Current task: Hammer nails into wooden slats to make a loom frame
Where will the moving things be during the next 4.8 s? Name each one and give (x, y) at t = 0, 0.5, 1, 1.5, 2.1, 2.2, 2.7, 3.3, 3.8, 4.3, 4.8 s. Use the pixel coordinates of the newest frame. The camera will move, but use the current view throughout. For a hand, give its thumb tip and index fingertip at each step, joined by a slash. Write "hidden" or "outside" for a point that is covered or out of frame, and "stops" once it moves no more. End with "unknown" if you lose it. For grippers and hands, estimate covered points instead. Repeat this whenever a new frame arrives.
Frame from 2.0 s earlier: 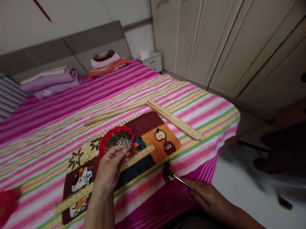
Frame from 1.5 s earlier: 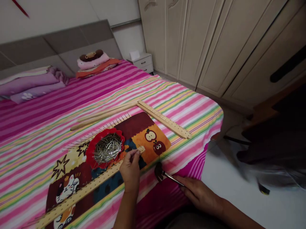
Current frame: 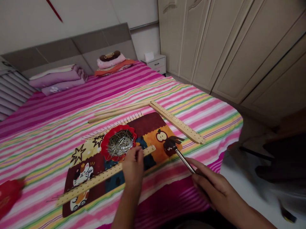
claw hammer: (185, 162) (187, 161) (191, 163) (189, 166) (188, 166) (188, 166) (174, 161) (168, 166) (183, 171) stops
steel nail: hidden hidden (128, 159) (140, 160) (145, 151) (145, 151) (145, 151) (146, 150) hidden hidden hidden
steel nail: hidden hidden hidden hidden hidden hidden hidden hidden hidden (115, 148) (135, 152)
left hand: (139, 149)/(140, 147) (119, 148)/(121, 149) (126, 161)/(126, 165) (139, 163)/(140, 164) (146, 151)/(144, 150) (146, 151)/(144, 151) (147, 151)/(147, 151) (147, 153)/(148, 152) (118, 152)/(120, 149) (117, 148)/(116, 149) (136, 153)/(133, 153)
right hand: (193, 172)/(183, 158) (196, 174)/(186, 159) (198, 174)/(187, 161) (197, 177)/(187, 163) (196, 179)/(186, 164) (196, 179)/(186, 164) (181, 172)/(171, 158) (178, 178)/(167, 161) (192, 184)/(181, 166) stops

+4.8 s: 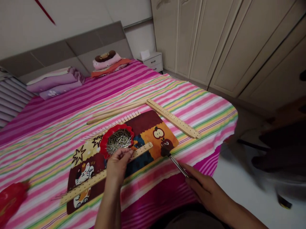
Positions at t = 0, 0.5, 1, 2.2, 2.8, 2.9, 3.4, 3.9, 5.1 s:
claw hammer: (179, 166) (179, 167) (167, 161) (173, 164) stops
steel nail: (132, 149) (139, 150) (139, 150) hidden hidden hidden hidden hidden hidden
steel nail: hidden hidden hidden hidden (118, 144) (115, 144) (106, 146) (120, 169) (132, 161)
left hand: (133, 150)/(130, 151) (140, 150)/(140, 151) (140, 152)/(141, 152) (124, 150)/(127, 150) (118, 143)/(118, 144) (115, 143)/(114, 143) (106, 145)/(103, 146) (120, 168)/(118, 169) (134, 161)/(133, 161)
right hand: (185, 176)/(176, 160) (186, 177)/(176, 162) (174, 171)/(165, 157) (181, 175)/(172, 158) (181, 175)/(172, 160) stops

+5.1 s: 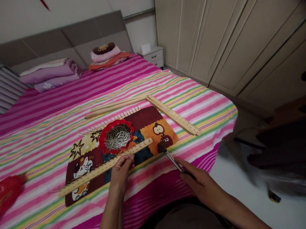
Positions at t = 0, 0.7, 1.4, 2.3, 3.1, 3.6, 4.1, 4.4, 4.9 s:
claw hammer: (174, 162) (174, 162) (146, 156) (171, 161) (172, 162) (172, 162) (173, 164) (173, 164) (169, 163)
steel nail: (131, 156) (134, 148) (134, 150) hidden hidden hidden hidden hidden hidden
steel nail: hidden hidden hidden hidden (110, 141) (122, 161) (128, 161) (128, 153) (130, 151)
left hand: (133, 156)/(132, 156) (134, 149)/(133, 148) (135, 151)/(136, 151) (119, 144)/(120, 145) (113, 139)/(111, 141) (122, 163)/(123, 162) (130, 161)/(128, 159) (128, 153)/(126, 153) (131, 151)/(131, 152)
right hand: (181, 172)/(172, 157) (181, 172)/(172, 157) (155, 165)/(144, 155) (178, 173)/(171, 156) (178, 172)/(171, 157) (179, 173)/(171, 158) (179, 174)/(170, 159) (179, 175)/(170, 159) (176, 174)/(167, 158)

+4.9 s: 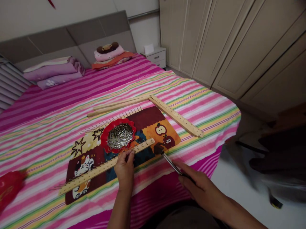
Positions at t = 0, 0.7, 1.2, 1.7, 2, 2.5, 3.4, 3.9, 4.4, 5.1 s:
claw hammer: (172, 163) (144, 159) (169, 169) (169, 169) (168, 169) (168, 169) (169, 170) (168, 170) (158, 167) (156, 166)
steel nail: hidden hidden hidden hidden (115, 141) (121, 152) (128, 153) stops
left hand: (133, 151)/(132, 151) (133, 152)/(135, 154) (118, 149)/(119, 147) (120, 144)/(120, 145) (115, 140)/(115, 141) (120, 155)/(120, 150) (128, 154)/(127, 152) (129, 153)/(128, 153) (130, 154)/(132, 154) (130, 154)/(131, 154)
right hand: (179, 175)/(170, 158) (152, 169)/(140, 157) (178, 180)/(166, 166) (176, 179)/(166, 165) (175, 179)/(165, 164) (177, 179)/(166, 165) (177, 179)/(166, 166) (177, 180)/(166, 166) (167, 178)/(156, 163) (164, 177)/(153, 160)

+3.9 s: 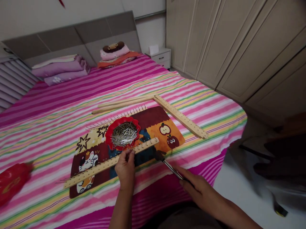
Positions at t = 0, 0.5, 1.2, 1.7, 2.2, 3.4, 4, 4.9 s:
claw hammer: (173, 169) (163, 165) (162, 164) (145, 162) (170, 166) (170, 167) (169, 167) (160, 165)
left hand: (133, 151)/(132, 151) (134, 152)/(135, 152) (134, 152)/(135, 152) (133, 153)/(135, 155) (117, 145)/(119, 143) (121, 166)/(122, 155) (128, 156)/(126, 154) (131, 154)/(132, 156)
right hand: (181, 179)/(170, 165) (172, 177)/(161, 162) (170, 176)/(158, 159) (155, 172)/(143, 160) (178, 175)/(166, 162) (177, 176)/(166, 162) (177, 176)/(166, 162) (168, 176)/(157, 161)

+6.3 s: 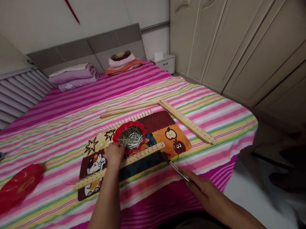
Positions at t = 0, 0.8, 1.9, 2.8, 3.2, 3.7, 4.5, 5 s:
claw hammer: (179, 170) (178, 171) (179, 171) (144, 169) (179, 170) stops
steel nail: hidden (119, 145) (131, 157) (130, 160) hidden hidden hidden hidden
left hand: (125, 144)/(123, 147) (121, 144)/(119, 145) (132, 158)/(131, 157) (132, 161)/(133, 161) (120, 156)/(121, 154) (124, 145)/(125, 147) (127, 160)/(125, 161) (129, 161)/(129, 161)
right hand: (186, 182)/(175, 165) (186, 182)/(176, 165) (186, 182)/(175, 166) (153, 178)/(142, 166) (187, 181)/(176, 166) (186, 180)/(176, 166) (187, 182)/(177, 167) (186, 183)/(177, 168)

